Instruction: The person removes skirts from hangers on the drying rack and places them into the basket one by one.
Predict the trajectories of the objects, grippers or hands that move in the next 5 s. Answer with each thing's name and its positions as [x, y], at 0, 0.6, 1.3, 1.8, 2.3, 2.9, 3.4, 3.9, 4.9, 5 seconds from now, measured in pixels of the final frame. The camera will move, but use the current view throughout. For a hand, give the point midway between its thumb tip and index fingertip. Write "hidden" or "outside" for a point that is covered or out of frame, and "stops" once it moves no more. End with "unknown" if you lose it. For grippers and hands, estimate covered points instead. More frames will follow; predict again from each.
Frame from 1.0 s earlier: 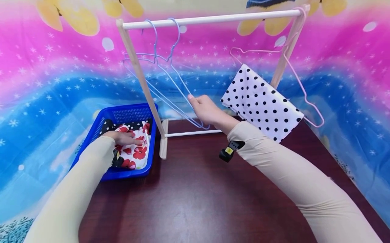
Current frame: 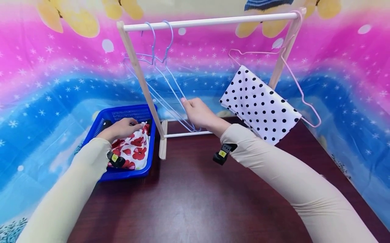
white skirt with red flowers: [131, 149] [131, 151] [119, 150] stops
light blue wire hanger: [168, 88] [171, 89] [175, 90] [178, 91] [181, 89] stops
left hand: [142, 125] [149, 124] [158, 128] [164, 132] [170, 135] [181, 143] [196, 147] [207, 150] [224, 150] [225, 150]
right hand: [187, 106] [184, 110] [192, 110] [201, 113] [215, 115] [232, 128] [254, 124] [285, 107] [308, 89] [307, 89]

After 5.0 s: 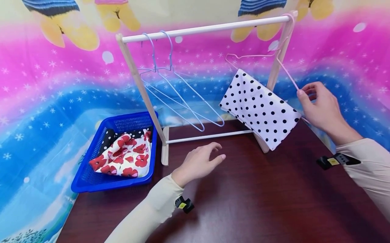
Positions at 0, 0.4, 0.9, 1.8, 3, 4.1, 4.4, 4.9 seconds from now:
white skirt with black polka dots: [258, 109] [258, 109] [258, 109] [255, 109] [243, 112] [232, 117] [229, 117] [229, 118]
pink wire hanger: [275, 78] [275, 78] [275, 78] [272, 79] [256, 79] [240, 80] [235, 80] [232, 81]
left hand: [226, 153] [231, 148] [236, 146] [238, 148] [235, 148] [232, 146] stops
right hand: [304, 89] [299, 89] [296, 92] [295, 99] [278, 101] [264, 102] [260, 103] [257, 104]

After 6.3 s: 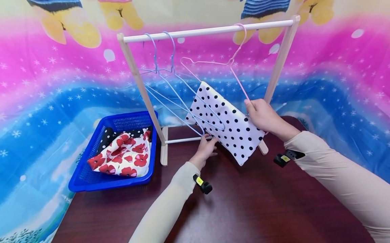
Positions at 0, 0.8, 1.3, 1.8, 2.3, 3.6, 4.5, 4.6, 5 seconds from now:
white skirt with black polka dots: [226, 123] [224, 123] [223, 123] [221, 124] [219, 124] [213, 127] [210, 130] stops
left hand: [215, 136] [216, 139] [214, 138] [211, 136] [208, 135] [199, 137] [195, 139] stops
right hand: [251, 108] [251, 106] [250, 105] [250, 104] [249, 105] [247, 105] [245, 106] stops

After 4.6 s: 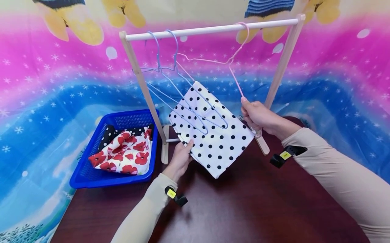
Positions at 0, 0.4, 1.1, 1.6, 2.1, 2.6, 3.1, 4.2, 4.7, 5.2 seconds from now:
left hand: [196, 139] [195, 140] [193, 140] [191, 140] [189, 141] [188, 141] [186, 142] [186, 147] [184, 147] [184, 150]

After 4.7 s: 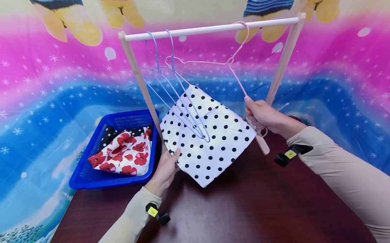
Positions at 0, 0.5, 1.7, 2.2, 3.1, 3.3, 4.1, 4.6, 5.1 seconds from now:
white skirt with black polka dots: [207, 135] [207, 136] [203, 135] [202, 135] [199, 134] stops
left hand: [183, 148] [183, 150] [174, 150] [171, 150] [163, 146] [162, 147] [163, 152] [161, 151] [156, 152]

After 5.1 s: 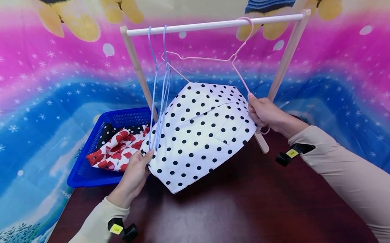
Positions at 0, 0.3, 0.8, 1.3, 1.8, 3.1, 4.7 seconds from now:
white skirt with black polka dots: [198, 134] [198, 134] [196, 134] [195, 133] [193, 132] [190, 132] hidden
left hand: [155, 150] [156, 151] [151, 150] [148, 148] [144, 146] [140, 148] unknown

